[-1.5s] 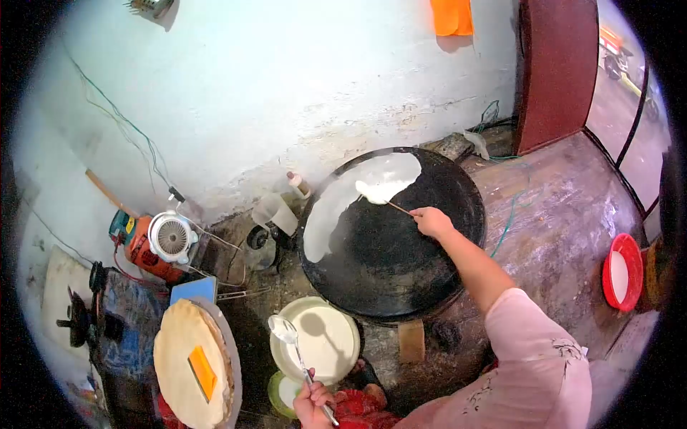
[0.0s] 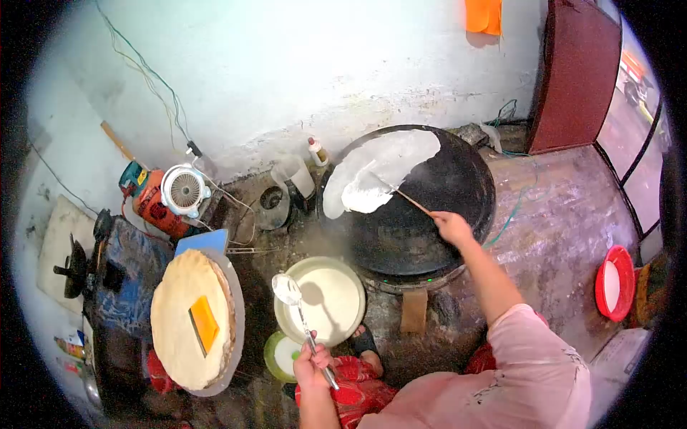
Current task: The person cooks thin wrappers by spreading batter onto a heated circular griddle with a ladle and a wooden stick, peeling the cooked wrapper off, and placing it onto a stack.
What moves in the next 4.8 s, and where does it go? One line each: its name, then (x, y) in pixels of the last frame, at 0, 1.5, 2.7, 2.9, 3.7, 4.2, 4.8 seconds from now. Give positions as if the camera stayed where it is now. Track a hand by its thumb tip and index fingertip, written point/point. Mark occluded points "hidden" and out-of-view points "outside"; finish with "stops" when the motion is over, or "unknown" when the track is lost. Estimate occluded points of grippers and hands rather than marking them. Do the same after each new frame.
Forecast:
wooden spreading stick: (419, 206) (335, 252) (398, 271) (402, 282) (447, 265) (465, 278) (494, 204)
metal ladle: (303, 322) (290, 340) (294, 345) (295, 342) (304, 338) (317, 327) (334, 305)
left hand: (306, 344)/(312, 333) (293, 360)/(298, 350) (292, 362)/(301, 354) (295, 360)/(303, 352) (305, 355)/(313, 348) (316, 344)/(324, 335) (331, 325)/(339, 314)
right hand: (431, 225)/(429, 220) (351, 288)/(347, 261) (403, 316)/(404, 287) (415, 318)/(416, 290) (464, 289)/(463, 272) (491, 284)/(484, 268) (517, 225)/(509, 211)

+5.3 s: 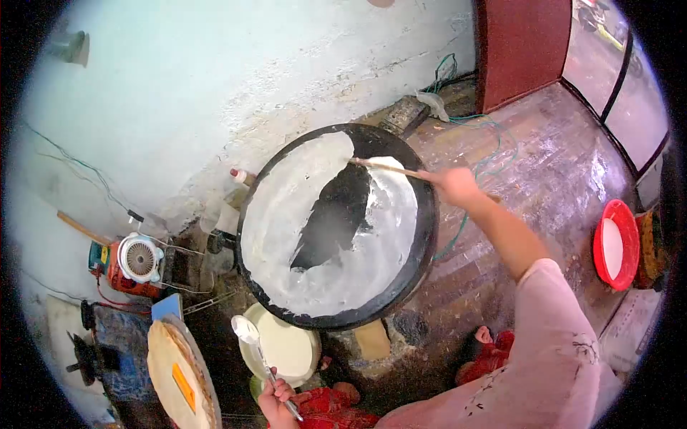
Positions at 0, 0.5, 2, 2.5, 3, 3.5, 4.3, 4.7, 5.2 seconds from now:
wooden spreading stick: (413, 174) (398, 162) (406, 204) (354, 250) (355, 284) (347, 268) (386, 250) (405, 247) (430, 234)
metal ladle: (263, 361) (263, 355) (258, 374) (255, 380) stops
left hand: (267, 380)/(274, 380) (266, 376)/(273, 377) (262, 394)/(268, 384) (260, 399)/(264, 390) stops
right hand: (442, 187)/(428, 178) (429, 170)/(413, 162) (419, 216)/(414, 207) (379, 254)/(377, 245) (376, 292)/(370, 281) (376, 299)/(362, 283) (405, 275)/(397, 257) (422, 272)/(421, 256) (448, 244)/(443, 240)

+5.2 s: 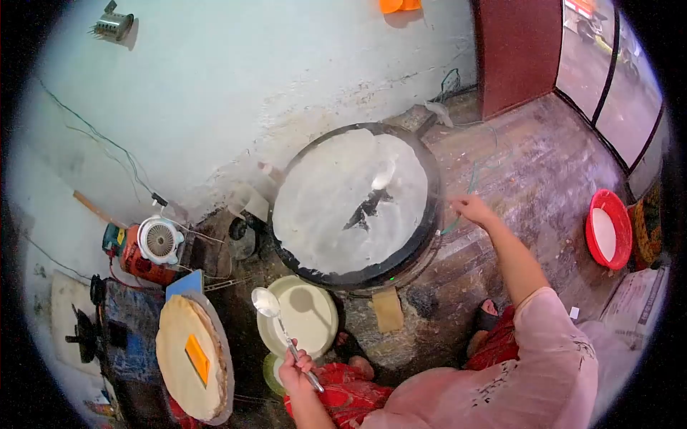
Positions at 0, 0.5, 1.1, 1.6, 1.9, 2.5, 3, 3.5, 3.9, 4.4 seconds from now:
wooden spreading stick: (438, 197) (419, 218) (386, 267) (424, 227) (439, 224) (407, 260) (395, 276) (346, 294) (333, 329) (301, 342)
metal ladle: (284, 332) (287, 333) (286, 335) (286, 335) (286, 336) (287, 338) (285, 340) (278, 347) (273, 352) (289, 349)
left hand: (287, 351)/(292, 342) (288, 352)/(294, 344) (287, 357)/(291, 348) (286, 357)/(293, 348) (286, 357)/(292, 349) (286, 360)/(293, 351) (284, 363)/(290, 354) (276, 371)/(280, 361) (271, 374)/(273, 365) (275, 367)/(282, 361)
right hand: (452, 203)/(448, 203) (433, 228)/(431, 224) (414, 276)/(399, 263) (448, 260)/(440, 246) (447, 246)/(447, 236) (429, 272)/(426, 263) (411, 290)/(418, 286) (370, 316)/(361, 311) (347, 338)/(341, 329) (334, 352)/(321, 342)

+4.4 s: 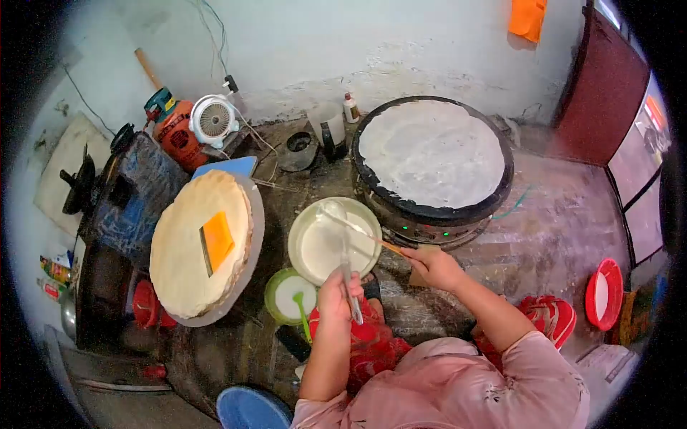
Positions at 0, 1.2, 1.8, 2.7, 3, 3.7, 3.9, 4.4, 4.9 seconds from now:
wooden spreading stick: (384, 245) (471, 218) (475, 190) (312, 283) (314, 286) (313, 272) (328, 280) (313, 280) (313, 289)
metal ladle: (346, 257) (336, 278) stops
green plastic brush: (303, 313) (303, 313) (301, 305) (303, 323) (305, 319) (289, 309) (292, 309) (309, 319) (312, 311)
left hand: (338, 267)/(348, 262) (326, 279)/(336, 279) (312, 323)/(314, 321) (314, 334)/(311, 334) (314, 330)/(316, 338) (300, 327)/(300, 332) (299, 329)/(299, 334) (314, 334)/(315, 334) (321, 333)/(324, 338)
right hand: (415, 264)/(406, 250) (480, 245)/(480, 233) (481, 223)/(485, 205) (329, 283)/(332, 280) (330, 286)/(332, 282) (337, 271)/(323, 270) (339, 278)/(336, 282) (330, 280)/(330, 279) (332, 286)/(327, 286)

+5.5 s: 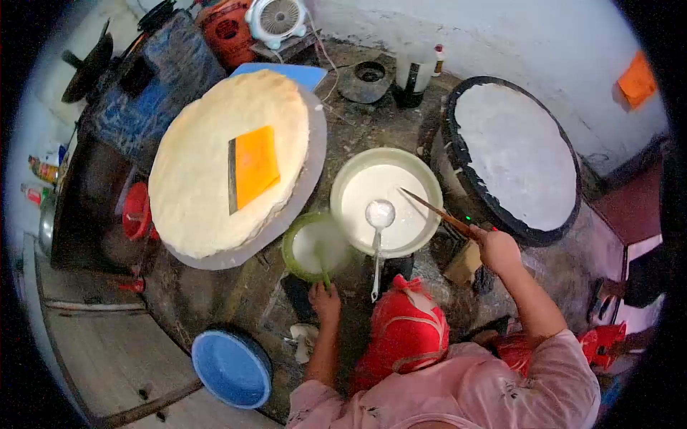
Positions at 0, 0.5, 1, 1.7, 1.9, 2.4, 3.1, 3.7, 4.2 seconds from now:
wooden spreading stick: (451, 220) (457, 224) (547, 223) (568, 223) (565, 219) (558, 229) (551, 226) (510, 237) (421, 209)
left hand: (332, 287)/(320, 282) (349, 305)/(341, 290) (441, 341)/(426, 314) (461, 332)/(441, 307) unknown
right hand: (477, 242)/(472, 228) (498, 263)/(493, 246) (568, 259)/(567, 246) (577, 255)/(579, 245) (578, 250)/(578, 240) (572, 255)/(568, 246) (569, 255)/(565, 244) (537, 260)/(535, 248) (440, 255)/(444, 226)

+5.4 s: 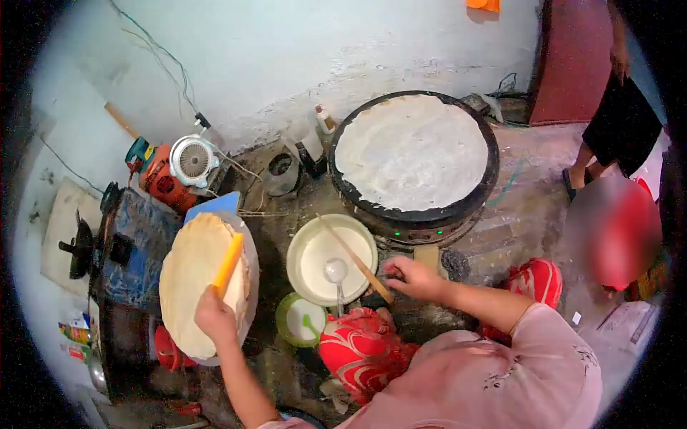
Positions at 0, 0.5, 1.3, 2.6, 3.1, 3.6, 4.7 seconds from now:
orange scraper with metal blade: (228, 265) (446, 203) (455, 162) hidden hidden (328, 174) (505, 155)
left hand: (217, 299)/(215, 290) (353, 317)/(330, 297) (373, 295)/(354, 279) unknown
right hand: (390, 285)/(387, 268) (452, 211)/(458, 191) (461, 161)/(465, 147) unknown

